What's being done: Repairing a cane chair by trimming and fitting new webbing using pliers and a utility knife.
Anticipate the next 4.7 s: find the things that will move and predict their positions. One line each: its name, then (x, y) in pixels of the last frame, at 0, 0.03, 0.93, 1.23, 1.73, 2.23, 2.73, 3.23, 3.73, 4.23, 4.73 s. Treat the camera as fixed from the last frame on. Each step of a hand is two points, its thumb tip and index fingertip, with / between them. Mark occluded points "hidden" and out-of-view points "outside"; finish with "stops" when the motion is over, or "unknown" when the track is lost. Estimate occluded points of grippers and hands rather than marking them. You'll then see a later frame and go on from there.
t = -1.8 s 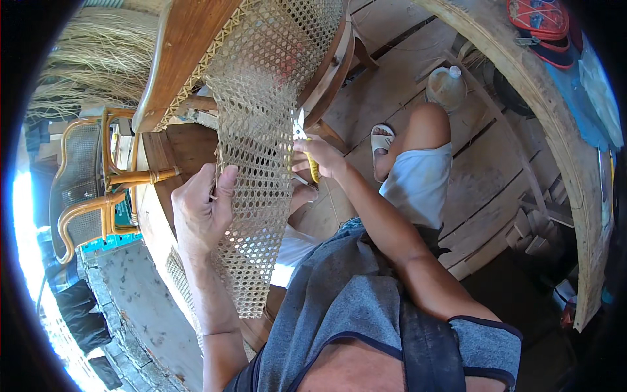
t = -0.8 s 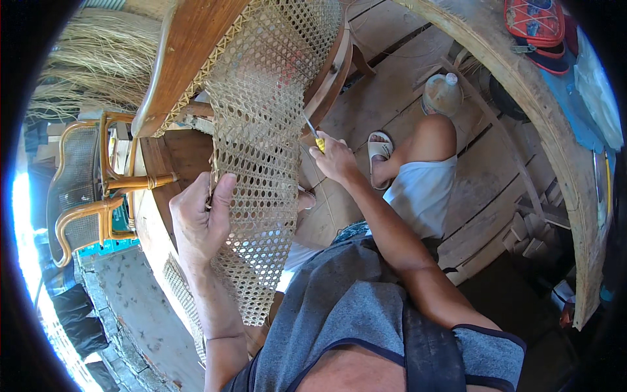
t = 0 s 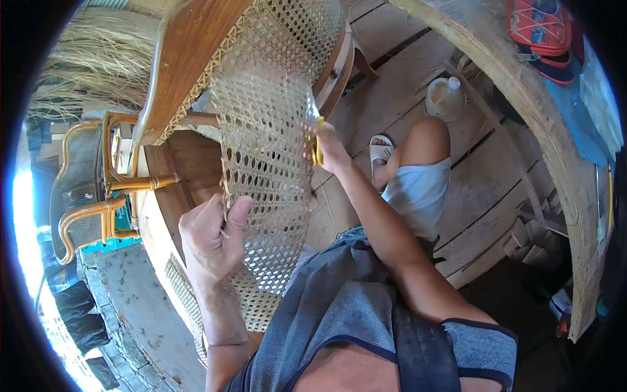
yellow-handled snips: (315, 129) (318, 132) (315, 117) (332, 115) (333, 121) (338, 112) (350, 96) (338, 78) (282, 113) (300, 122) (286, 128)
woven cane webbing sheet: (266, 152) (267, 150) (258, 118) (275, 150) (279, 144) (302, 129) (218, 218) (248, 157) (227, 155) (203, 157) (215, 124)
wooden armchair with cane back: (255, 54) (255, 54) (255, 54) (255, 54) (255, 54) (255, 54) (255, 54) (242, 55) (222, 66) (222, 55) (222, 55)
left hand: (247, 200)/(229, 222) (247, 198)/(229, 220) (258, 210)/(244, 222) (258, 212)/(243, 227) (265, 228)/(245, 248) (303, 244)/(281, 262) (184, 209)/(163, 164) (149, 82)/(154, 91) (121, 122)/(132, 118) (203, 248)/(208, 217) (249, 136)/(243, 130)
right hand: (309, 124)/(304, 130) (312, 126)/(307, 132) (321, 96)/(305, 108) (331, 97)/(325, 109) (331, 102)/(315, 109) (339, 90)/(322, 101) (342, 88)/(342, 82) (326, 80)/(326, 71) (266, 111)/(272, 105) (285, 114)/(290, 106) (275, 119)/(274, 113)

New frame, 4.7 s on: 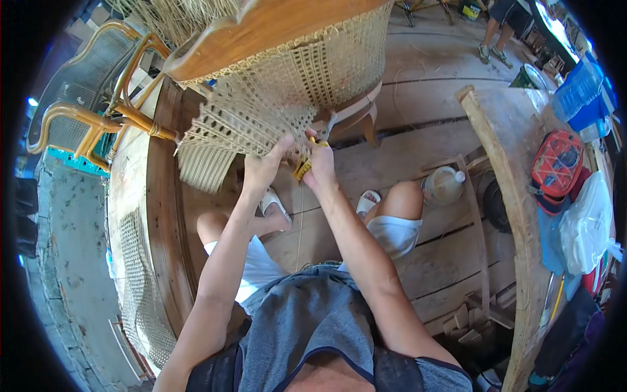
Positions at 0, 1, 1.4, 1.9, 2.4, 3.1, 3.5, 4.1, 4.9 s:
yellow-handled snips: (313, 152) (321, 154) (324, 155) (321, 145) (332, 157) (333, 138) (341, 149) (337, 132) (347, 131)
woven cane webbing sheet: (257, 113) (261, 128) (262, 127) (264, 128) (264, 125) (263, 135) (267, 132) (266, 137) (268, 142)
left hand: (287, 144)/(281, 135) (287, 157)/(278, 146) (287, 161)/(281, 151) (293, 160)/(286, 151) (286, 163)/(283, 156) (296, 164)/(282, 153) (297, 169)/(282, 155) (301, 177)/(289, 160) (294, 189)/(278, 167)
right hand: (308, 139)/(310, 133) (310, 132)/(297, 130) (319, 147)/(314, 150) (319, 126)/(308, 125) (326, 163)/(330, 158) (343, 126)/(331, 118) (338, 133)/(332, 138) (340, 114)/(331, 112) (348, 114)/(340, 114)

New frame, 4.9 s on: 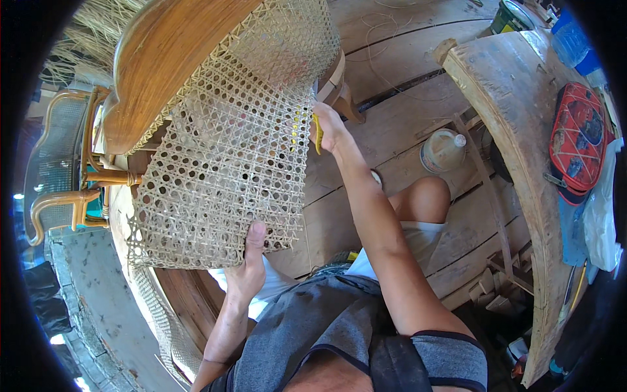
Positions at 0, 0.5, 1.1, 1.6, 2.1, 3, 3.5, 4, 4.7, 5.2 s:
yellow-handled snips: (315, 122) (344, 156) (342, 157) (342, 168) (348, 173) (337, 204) (292, 206) (288, 198) (294, 189) (294, 172)
woven cane webbing sheet: (230, 167) (251, 153) (259, 125) (235, 125) (227, 162) (219, 173) (211, 191) (207, 206) stops
wooden armchair with cane back: (233, 57) (233, 57) (210, 68) (212, 64) (207, 109) (213, 117) stops
left hand: (258, 228)/(237, 205) (260, 232)/(274, 229) (99, 103)/(110, 96) (87, 119)/(84, 103) (83, 159)/(81, 148) (256, 233)/(258, 217) (237, 220)/(249, 217) (244, 230)/(254, 222) (253, 239)/(260, 228) (257, 243)/(264, 232)
right hand: (311, 104)/(302, 106) (336, 138)/(337, 143) (337, 138)/(336, 146) (330, 154)/(331, 157) (337, 163)/(340, 159) (325, 213)/(326, 206) (286, 207)/(282, 199) (280, 184)/(269, 182) (289, 176)/(281, 177) (293, 151)/(275, 152)

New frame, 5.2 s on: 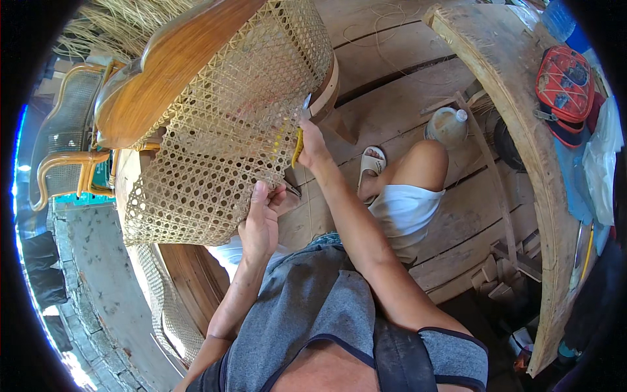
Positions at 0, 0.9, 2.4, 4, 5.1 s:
yellow-handled snips: (300, 132) (315, 129) hidden (190, 4) (366, 161)
woven cane webbing sheet: (216, 157) (231, 160) (230, 147) (196, 116) (214, 94)
wooden armchair with cane back: (227, 71) (227, 71) (218, 83) (219, 61) (226, 59)
left hand: (259, 187)/(266, 179) (272, 199)/(278, 188) (87, 136)/(104, 129) (111, 63)/(114, 56) (257, 190)/(262, 178)
right hand: (300, 112)/(283, 113) (312, 109)/(300, 111) outside (177, 29)/(203, 2) (370, 171)/(367, 158)

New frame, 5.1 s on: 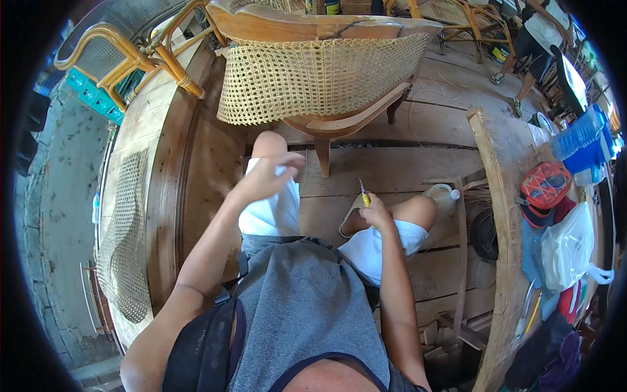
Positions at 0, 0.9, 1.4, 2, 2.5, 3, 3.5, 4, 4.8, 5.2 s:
yellow-handled snips: (365, 197) (344, 173) (310, 140) (310, 136) (316, 138) (309, 136) (312, 134) (316, 139) (331, 130) (333, 135)
woven cane webbing sheet: (299, 80) (299, 80) (274, 98) (271, 97) (274, 96) (273, 97) (270, 95) (275, 98) (286, 94) (282, 93)
left hand: (288, 172)/(296, 165) (266, 119)/(275, 123) (272, 117)/(281, 114) (278, 121)/(285, 119) (273, 119)/(280, 117) (274, 119)/(280, 115) (275, 119)/(282, 116) (274, 119)/(281, 116) (270, 117)/(280, 115) (268, 119)/(277, 116)
right hand: (366, 206)/(367, 195) (336, 173)/(342, 166) (311, 139)/(303, 137) (316, 131)/(304, 130) (318, 135)/(308, 136) (312, 124)/(304, 117) (316, 123)/(308, 116) (315, 131)/(307, 132) (336, 121)/(323, 120) (332, 130)/(324, 134)

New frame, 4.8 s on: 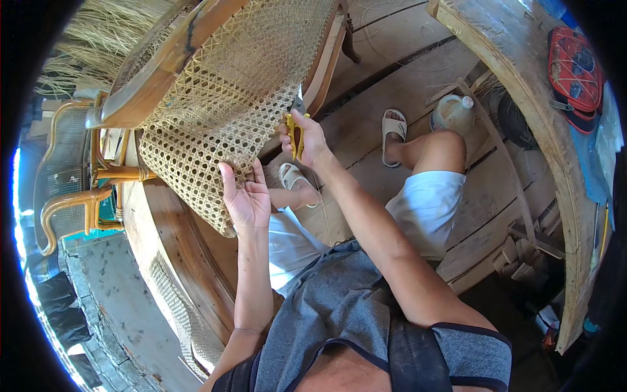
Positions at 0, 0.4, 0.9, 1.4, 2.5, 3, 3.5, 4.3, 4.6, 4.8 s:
yellow-handled snips: (296, 122) (302, 126) (300, 111) (347, 157) (133, 163) (142, 135) (128, 169) (150, 162) (137, 142) (146, 162)
woven cane webbing sheet: (214, 137) (211, 138) (210, 136) (190, 140) (222, 121) (234, 98) (217, 131) (217, 138) (215, 125) (215, 141)
left hand: (220, 168)/(229, 154) (220, 171)/(228, 157) (218, 169)/(227, 157) (200, 187)/(204, 171) (162, 120)/(145, 126) (152, 107)/(143, 110) (173, 140)/(162, 136) (170, 128)/(151, 126) (176, 119)/(156, 113) (185, 136)/(163, 125)
right hand: (293, 110)/(281, 119) (296, 122)/(291, 130) (302, 92)/(291, 105) (336, 168)/(338, 155) (124, 146)/(127, 149) (134, 115)/(134, 118) outside (137, 149)/(142, 146) (133, 126)/(137, 127) (138, 139)/(140, 142)

